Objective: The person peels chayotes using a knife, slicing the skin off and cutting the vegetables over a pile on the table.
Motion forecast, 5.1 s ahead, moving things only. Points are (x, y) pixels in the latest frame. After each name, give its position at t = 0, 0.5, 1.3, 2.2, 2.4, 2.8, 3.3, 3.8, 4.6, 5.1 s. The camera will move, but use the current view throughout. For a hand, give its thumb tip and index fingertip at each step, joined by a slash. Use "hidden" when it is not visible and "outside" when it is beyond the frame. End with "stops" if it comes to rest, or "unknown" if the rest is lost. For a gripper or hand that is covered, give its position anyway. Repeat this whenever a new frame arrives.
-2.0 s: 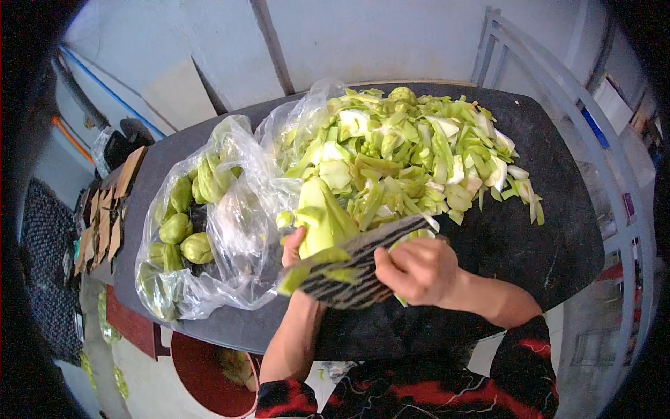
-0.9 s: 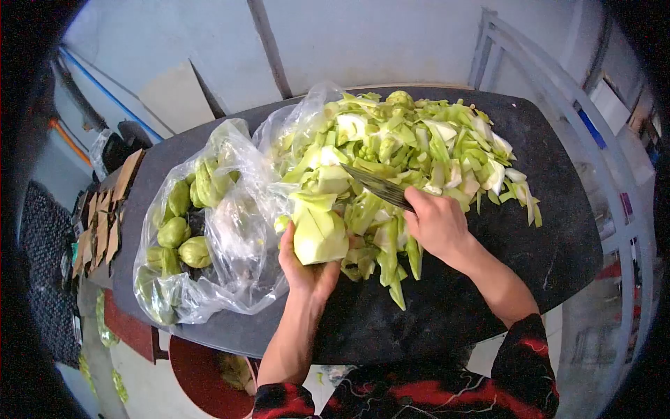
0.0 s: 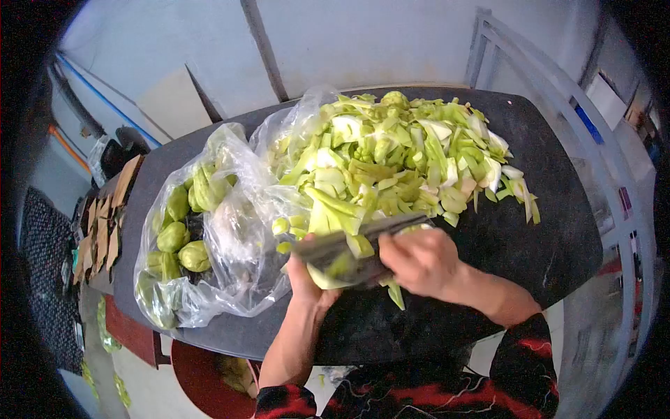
cleaver with striped blade: (351, 255) (359, 225) (353, 249) (343, 278) (345, 280) (345, 270) (348, 272) (345, 267) (379, 190) (369, 216)
peeled chayote: (331, 243) (334, 247) (329, 239) (318, 240) (318, 241) (318, 231) (324, 229) (314, 229) (318, 243) (302, 233)
left hand: (298, 235)/(325, 225) (304, 235)/(333, 222) (291, 242)/(322, 224) (286, 227)/(326, 219) (288, 231)/(324, 219) (289, 233)/(324, 220) (292, 239)/(329, 222) (283, 228)/(319, 215) (287, 229)/(318, 212) (274, 222)/(298, 205)
right hand: (389, 253)/(388, 247) (392, 233)/(392, 229) (394, 254)/(392, 248) (375, 279)/(375, 272) (376, 280)/(375, 272) (383, 270)/(378, 259) (385, 270)/(379, 260) (382, 267)/(376, 256) (411, 208)/(413, 200) (393, 241)/(401, 233)

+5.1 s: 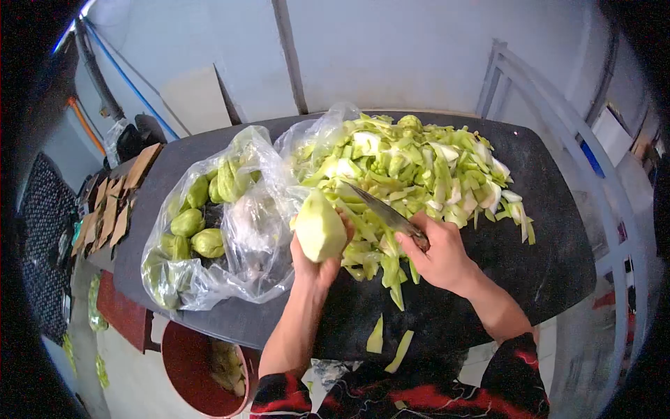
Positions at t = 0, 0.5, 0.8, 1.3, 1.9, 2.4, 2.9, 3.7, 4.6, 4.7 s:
cleaver with striped blade: (384, 213) (409, 232) (401, 245) (387, 277) (392, 261) (431, 230) (458, 232) (447, 220) (426, 213) (415, 277)
peeled chayote: (320, 227) (359, 211) (364, 219) (366, 239) (373, 247) (388, 240) (410, 248) (416, 243) (416, 244) (414, 249)
left hand: (296, 215)/(320, 202) (324, 192)/(352, 181) (337, 202)/(365, 189) (339, 201)/(347, 191) (343, 208)/(347, 202) (352, 212)/(359, 213) (401, 263)/(398, 229) (407, 254)/(402, 230) (406, 258)/(402, 230) (404, 258)/(399, 230)
right hand: (403, 235)/(410, 230) (415, 265)/(423, 263) (403, 275)/(412, 271) (388, 291)/(398, 291) (388, 279)/(401, 289) (417, 267)/(420, 259) (417, 278)/(429, 249) (411, 277)/(419, 256) (407, 283)/(413, 258) (407, 290)/(411, 263)

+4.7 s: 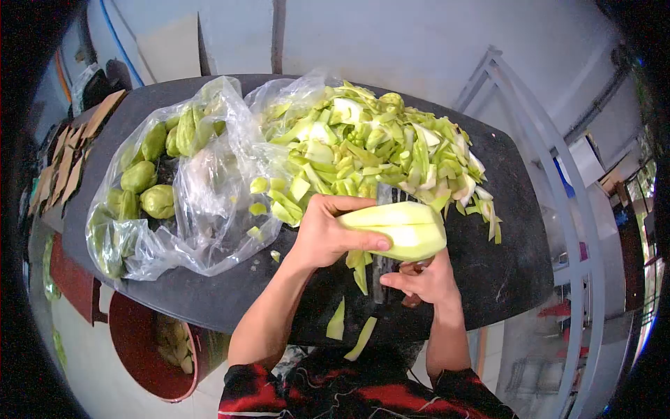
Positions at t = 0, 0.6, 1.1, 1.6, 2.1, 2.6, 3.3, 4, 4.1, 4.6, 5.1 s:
cleaver with striped blade: (392, 262) (392, 264) (386, 258) (381, 255) (387, 262) (377, 264) (359, 239) (371, 210) (368, 191) (389, 133) (374, 213)
peeled chayote: (396, 230) (406, 231) (403, 229) (402, 222) (407, 230) (393, 227) (394, 206) (273, 161) (272, 163) (286, 173) (296, 182)
peeled chayote half: hidden hidden hidden hidden hidden hidden hidden (365, 173) (346, 165) (344, 264) (344, 264)
left hand: (385, 240)/(380, 207) (395, 246)/(387, 227) (394, 240)/(388, 218) (393, 237)/(386, 217) (392, 242)/(387, 207) (361, 207)/(387, 197) (374, 217)/(381, 206) (222, 169)/(261, 138) (210, 173)/(252, 140) (251, 174)/(272, 154) (257, 174)/(288, 149)
right hand: (382, 275)/(388, 246) (387, 276)/(393, 239) (374, 270)/(384, 233) (371, 271)/(380, 239) (386, 276)/(390, 241) (374, 284)/(375, 243) (364, 277)/(371, 258) (366, 198)/(370, 194) (350, 188)/(358, 188) (378, 140)/(384, 156) (373, 231)/(377, 246)

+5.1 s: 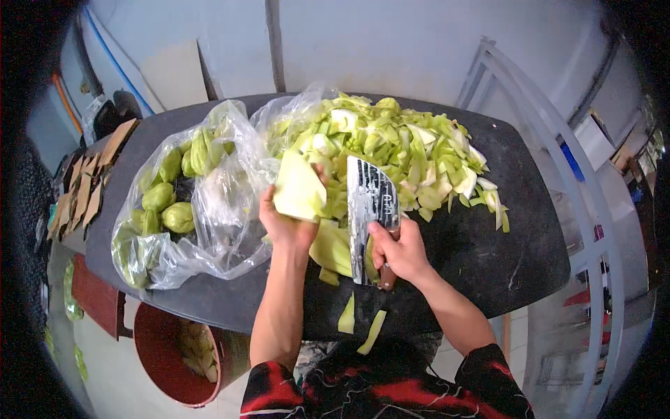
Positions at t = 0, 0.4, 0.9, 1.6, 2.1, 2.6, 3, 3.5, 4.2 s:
cleaver with striped blade: (371, 209) (374, 213) (375, 220) (381, 210) (383, 207) (382, 209) (373, 199) (321, 228) (297, 230)
peeled chayote: (299, 189) (313, 190) (322, 193) (344, 198) (350, 203) (351, 206) (335, 199) (272, 193) (275, 193)
left hand: (264, 184)/(289, 161) (284, 174)/(311, 165) (296, 174)/(321, 170) (320, 181)/(349, 179) (326, 190)/(351, 187) (327, 183)/(363, 186) (302, 183)/(338, 178) (240, 199)/(259, 169) (245, 205)/(265, 170)
right hand: (371, 225)/(376, 240) (386, 215)/(396, 233) (382, 226)/(390, 236) (383, 217)/(389, 232) (382, 218)/(385, 233) (380, 219)/(389, 227) (375, 211)/(384, 224) (347, 255)/(350, 249) (331, 257)/(332, 249)

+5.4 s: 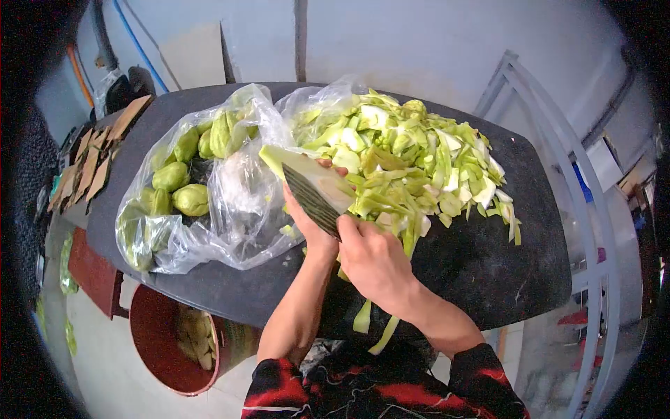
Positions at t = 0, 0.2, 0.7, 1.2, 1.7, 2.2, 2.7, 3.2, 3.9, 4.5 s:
cleaver with striped blade: (312, 201) (314, 197) (338, 181) (379, 172) (392, 175) (372, 201) (394, 160) (460, 189) (465, 201) (411, 299)
peeled chayote: (311, 178) (320, 176) (323, 176) (337, 174) (335, 181) (346, 179) (351, 185) (131, 308) hidden hidden
left hand: (285, 184)/(307, 161) (294, 182)/(318, 160) (312, 172)/(330, 158) (321, 169)/(334, 157) (309, 162)/(347, 162) (324, 166)/(356, 164) (320, 165)/(364, 167) (124, 310)/(127, 299) (277, 266)/(282, 235) (348, 269)/(378, 229)
right hand: (345, 238)/(349, 228) (348, 236)/(350, 225) (363, 217)/(364, 203) (391, 192)/(392, 181) (401, 190)/(407, 185) (402, 225)/(403, 217) (417, 193)/(418, 187) (469, 216)/(474, 207) (478, 218)/(482, 192) (442, 306)/(434, 294)

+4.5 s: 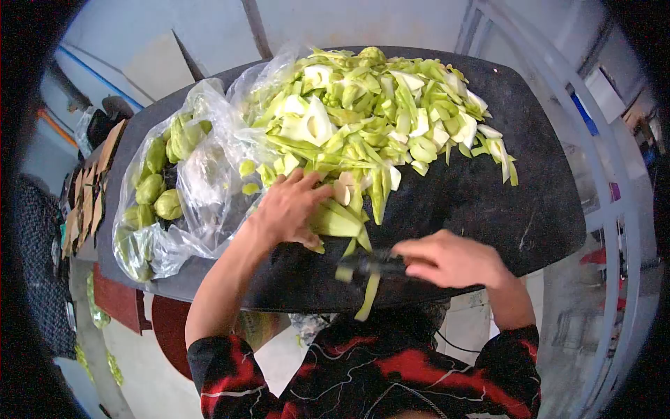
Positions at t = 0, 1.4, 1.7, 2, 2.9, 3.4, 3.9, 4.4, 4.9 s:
cleaver with striped blade: (375, 266) (360, 160) (357, 163) (357, 162) (364, 171) (363, 168) (355, 170) (355, 169) (276, 210)
peeled chayote half: (332, 219) (302, 147) (307, 149) (318, 159) (297, 157) (320, 166) (323, 174) (319, 175) (239, 166)
left hand: (311, 240)/(333, 192) (268, 137)/(301, 126) (271, 138)/(308, 129) (281, 149)/(319, 141) (257, 146)/(296, 130) (279, 157)/(317, 146) (281, 155)/(321, 148) (278, 148)/(320, 146) (195, 185)/(213, 142)
right hand: (412, 272)/(402, 257) (381, 167)/(390, 174) (380, 170)/(393, 176) (378, 171)/(389, 176) (386, 180)/(402, 189) (383, 180)/(379, 172) (373, 186)/(365, 169) (378, 176)/(375, 172) (321, 234)/(311, 219)

